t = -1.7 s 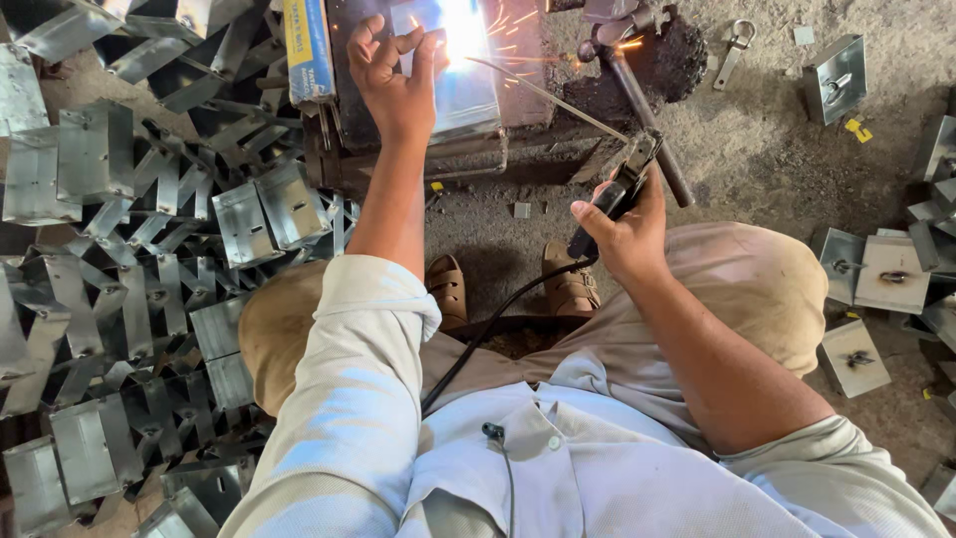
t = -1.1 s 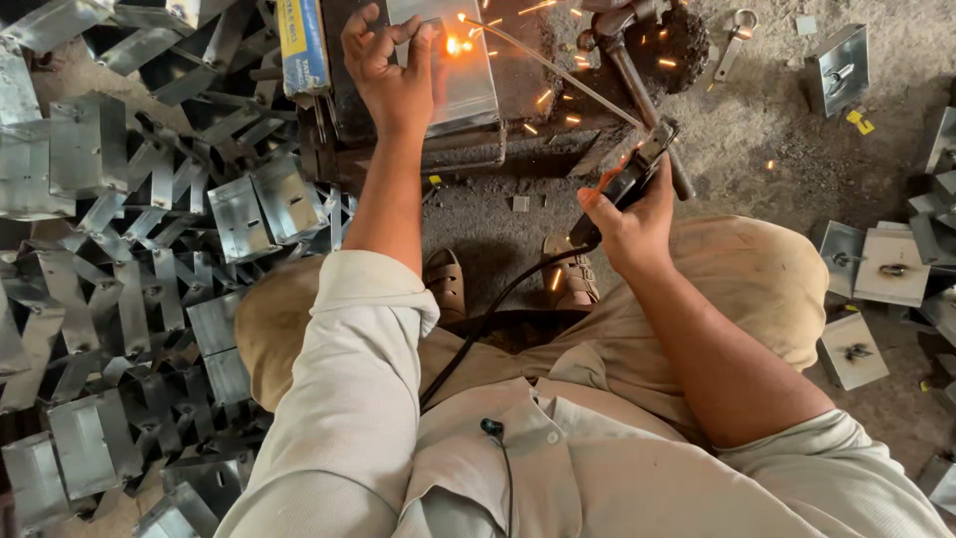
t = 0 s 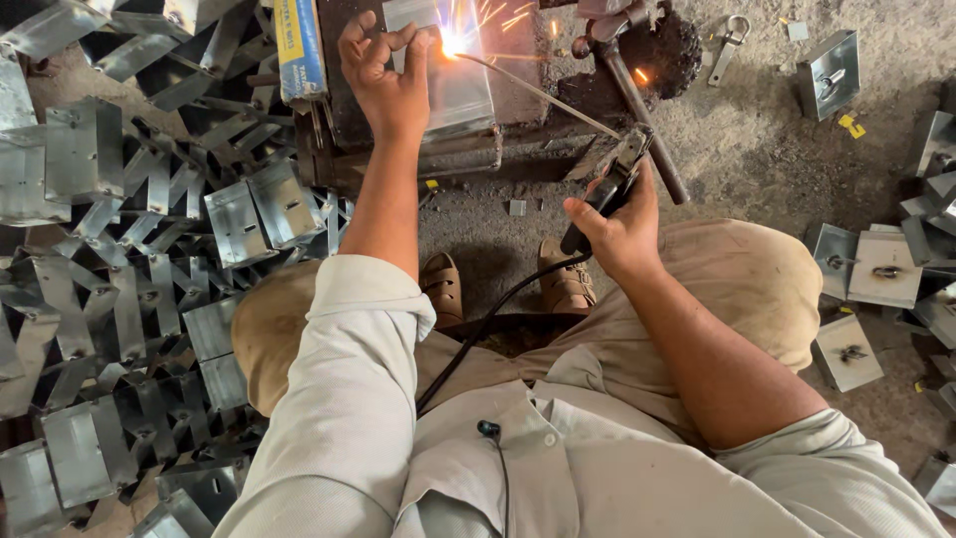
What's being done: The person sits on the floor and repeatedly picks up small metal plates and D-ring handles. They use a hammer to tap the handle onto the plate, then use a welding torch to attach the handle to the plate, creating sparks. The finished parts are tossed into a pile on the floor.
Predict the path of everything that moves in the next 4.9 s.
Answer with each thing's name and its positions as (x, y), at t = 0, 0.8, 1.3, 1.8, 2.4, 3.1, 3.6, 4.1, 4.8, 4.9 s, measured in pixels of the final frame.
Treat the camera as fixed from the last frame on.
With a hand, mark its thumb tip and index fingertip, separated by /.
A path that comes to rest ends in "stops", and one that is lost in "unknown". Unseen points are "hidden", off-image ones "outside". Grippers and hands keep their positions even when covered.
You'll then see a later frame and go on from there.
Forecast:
black welding electrode holder with rod: (612, 185) (613, 185) (624, 178) (644, 171) (659, 161) (676, 160) (644, 160) (640, 157) (637, 152) (637, 149)
galvanized metal tray plate with D-ring attached: (442, 63) (441, 63) (438, 66) (420, 75) (409, 73) (430, 62) (442, 90) (443, 86) (436, 77) (435, 78)
left hand: (422, 39)/(417, 38) (423, 36)/(412, 36) (419, 37)/(410, 34) (378, 40)/(377, 31) (472, 129)/(373, 97) (368, 142)/(444, 114) (397, 154)/(366, 44) (396, 149)/(365, 48) (394, 156)/(357, 48) (394, 157)/(356, 47)
right hand: (568, 201)/(606, 173) (568, 200)/(607, 169) (587, 188)/(630, 156) (632, 164)/(654, 139) (644, 154)/(671, 132) (665, 155)/(692, 125) (617, 167)/(650, 129) (602, 166)/(642, 122) stops

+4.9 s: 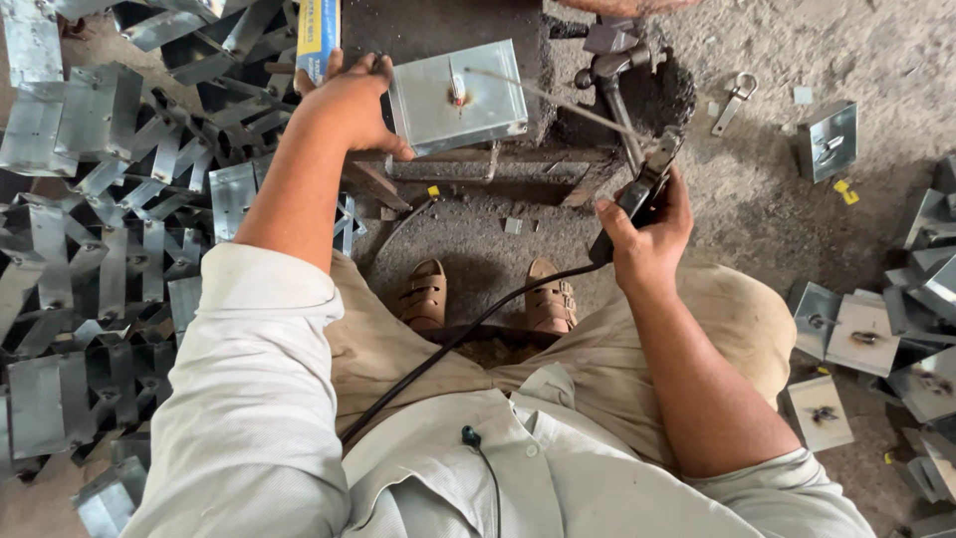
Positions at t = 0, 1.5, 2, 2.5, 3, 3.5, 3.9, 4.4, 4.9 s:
black welding electrode holder with rod: (639, 194) (635, 196) (629, 196) (632, 208) (437, 282) (429, 258) (433, 254) stops
left hand: (406, 166)/(386, 58) (412, 165)/(394, 53) (410, 164)/(392, 55) (460, 220)/(440, 148) (507, 286)/(513, 276) (501, 285)/(513, 269) (507, 284)/(516, 268) (508, 284)/(520, 274) (498, 287)/(507, 268)
right hand: (604, 205)/(644, 164) (601, 209)/(635, 166) (595, 210)/(631, 166) (622, 222)/(650, 175) (436, 303)/(431, 255) (434, 284)/(423, 234) (435, 278)/(426, 230) stops

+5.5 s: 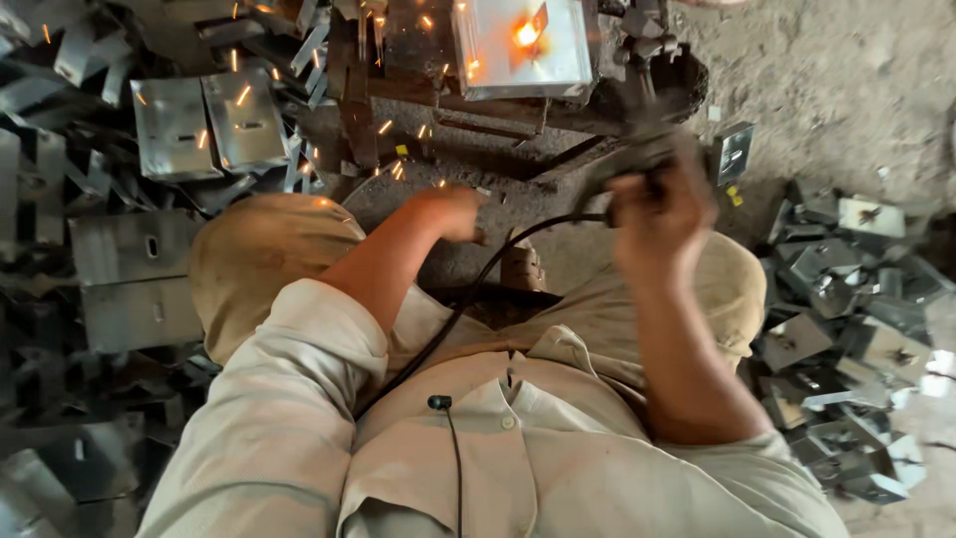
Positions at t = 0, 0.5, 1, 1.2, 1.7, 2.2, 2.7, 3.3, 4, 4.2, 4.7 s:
black welding electrode holder with rod: (639, 161) (736, 314) (670, 325) (668, 325) (701, 331) hidden hidden hidden hidden hidden hidden
galvanized metal tray plate with D-ring attached: (523, 45) (523, 45) (518, 55) (498, 120) outside hidden hidden hidden hidden hidden hidden
galvanized slotted metal tray plate: hidden hidden hidden hidden hidden hidden outside outside (533, 122) (544, 92) (521, 104)
left hand: (485, 246)/(484, 205) (441, 121)/(415, 6) (489, 116)/(514, 47) (485, 173)/(518, 116) (769, 260)/(835, 208) (330, 187)/(315, 139) (70, 415)/(44, 431) (102, 508)/(92, 516) (525, 132)/(502, 144) (565, 103)/(543, 110) outside
right hand: (639, 165)/(654, 140) (756, 304)/(744, 306) (685, 325)/(672, 328) (683, 328)/(673, 338) (718, 323)/(708, 342) (764, 218)/(753, 232) (561, 178)/(566, 187) (531, 178)/(537, 181) (584, 146)/(582, 148) (602, 139)/(599, 142) (581, 152)/(583, 137)

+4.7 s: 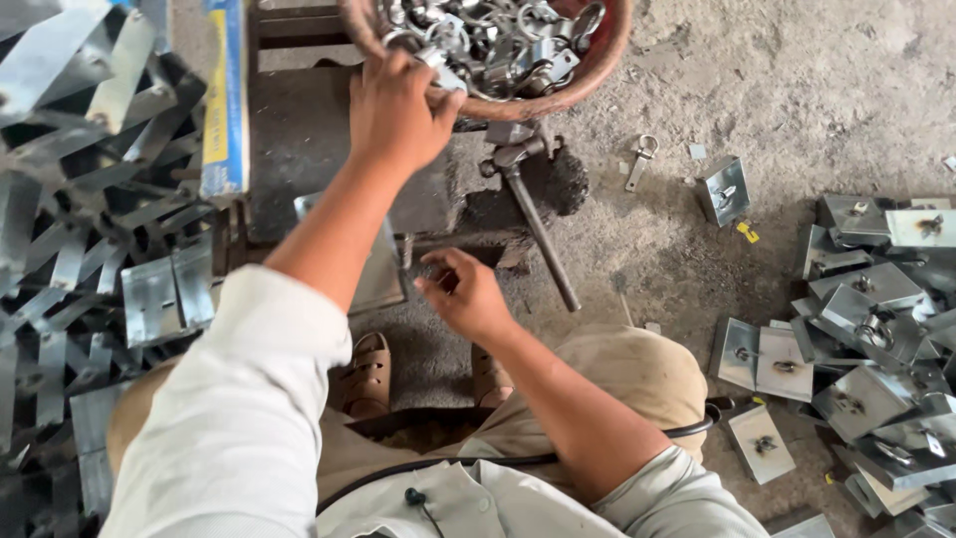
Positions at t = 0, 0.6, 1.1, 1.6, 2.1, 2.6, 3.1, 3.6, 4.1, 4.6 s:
galvanized slotted metal tray plate: (356, 254) (356, 254) (356, 254) (356, 254) (356, 254) (356, 254) (369, 238) (357, 262) (336, 215) (339, 199)
steel D-ring handle: hidden outside (361, 187) (322, 234) (340, 234) (339, 237) (362, 219) (343, 247) (323, 216) (322, 206)
ball-peen hammer with metal handle: (532, 212) (532, 212) (489, 193) (512, 200) (477, 217) (363, 312) (331, 338) (385, 278) (468, 245) (409, 287)
left hand: (458, 97)/(428, 82) (485, 2)/outside (341, 131)/(347, 139) (326, 194)/(323, 191) (349, 195)/(348, 197) (348, 194)/(343, 189) (356, 194)/(345, 179) (337, 207)/(327, 194) (364, 273)/(346, 252) (341, 178)/(337, 174)
right hand: (418, 284)/(426, 263) (434, 266)/(439, 251) (484, 221)/(502, 197) (524, 236)/(536, 211) (542, 290)/(557, 263) (442, 334)/(456, 296) (438, 315)/(446, 308) (507, 270)/(515, 237) (533, 250)/(543, 219) (565, 277)/(580, 250)

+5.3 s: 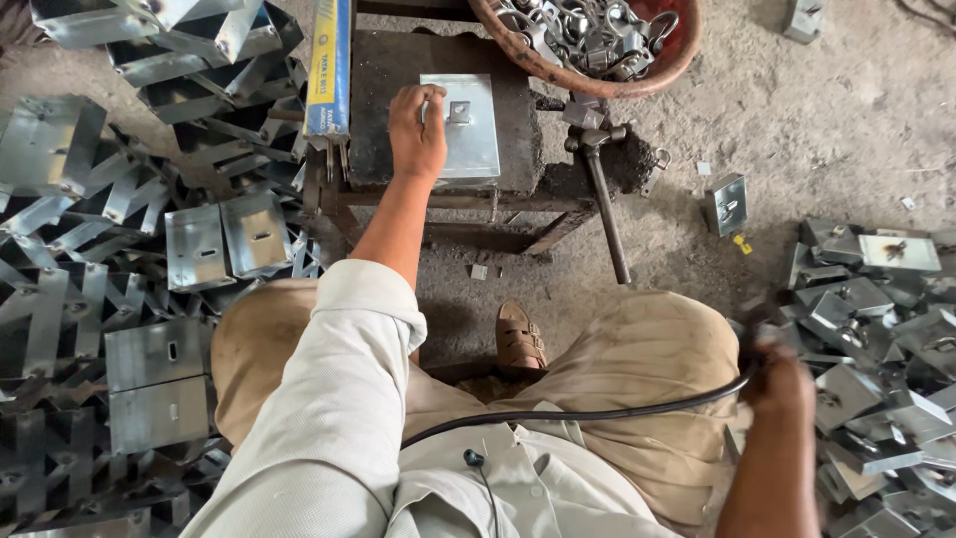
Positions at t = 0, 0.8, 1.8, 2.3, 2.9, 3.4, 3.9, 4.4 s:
black welding electrode holder with rod: (757, 341) (598, 230) (581, 226) (579, 226) (576, 228) (618, 212) (614, 216) (650, 225)
galvanized slotted metal tray plate: (459, 129) (459, 129) (459, 129) (459, 129) (459, 129) (459, 129) (459, 129) (462, 110)
steel D-ring handle: (460, 114) (460, 114) (460, 114) (460, 114) (460, 114) (460, 114) (460, 114) (478, 95)
left hand: (444, 99)/(443, 96) (441, 108)/(440, 106) (440, 103)/(437, 100) (436, 102)/(434, 94) (436, 103)/(433, 101) (412, 96)/(405, 84) (490, 190)/(406, 149) (396, 166)/(462, 156)
right hand: (775, 342)/(768, 324) (566, 232)/(600, 211) (550, 234)/(578, 206) (547, 235)/(577, 214) (545, 235)/(574, 216) (590, 211)/(620, 195) (592, 213)/(619, 198) (638, 216)/(663, 199)

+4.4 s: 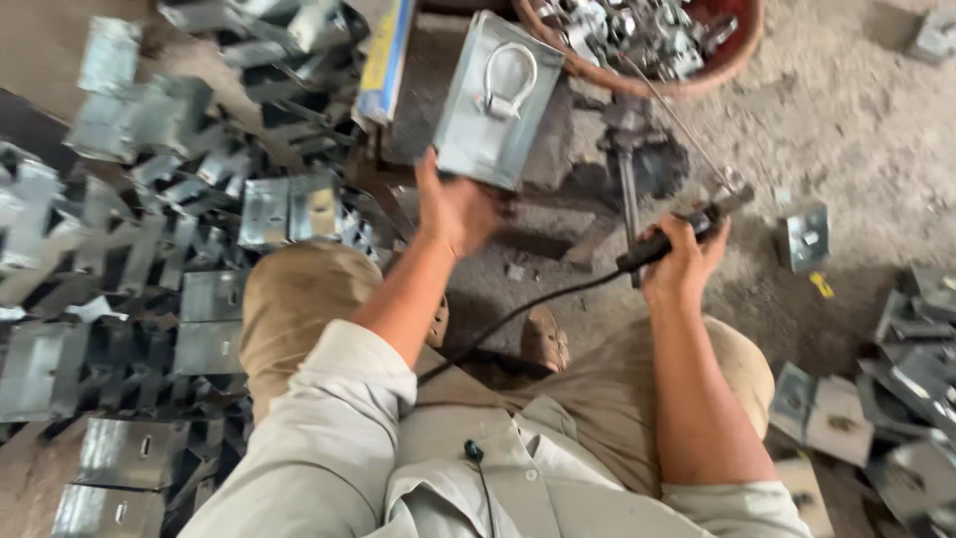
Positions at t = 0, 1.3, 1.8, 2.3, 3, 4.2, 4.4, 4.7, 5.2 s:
black welding electrode holder with rod: (683, 230) (644, 223) (630, 225) (632, 229) (631, 229) (487, 259) (491, 251) (483, 248) (482, 245)
galvanized slotted metal tray plate: (497, 102) (524, 143) (523, 138) (523, 138) (522, 138) (502, 146) stops
steel D-ring handle: (506, 85) (525, 132) hidden hidden hidden (492, 132) hidden hidden hidden
left hand: (427, 150)/(495, 146) (469, 186)/(466, 105) (465, 184)/(464, 98) (469, 184)/(465, 96) (467, 185)/(463, 98) (526, 334)/(539, 311) (530, 331)/(539, 301) (530, 329)/(537, 310) (535, 326)/(540, 310)
right hand: (669, 219)/(700, 205) (618, 227)/(654, 201) (603, 229)/(635, 203) (607, 230)/(637, 207) (604, 232)/(631, 210) (478, 282)/(489, 229) (482, 275)/(493, 226) (477, 272)/(485, 223) (474, 271)/(486, 221)

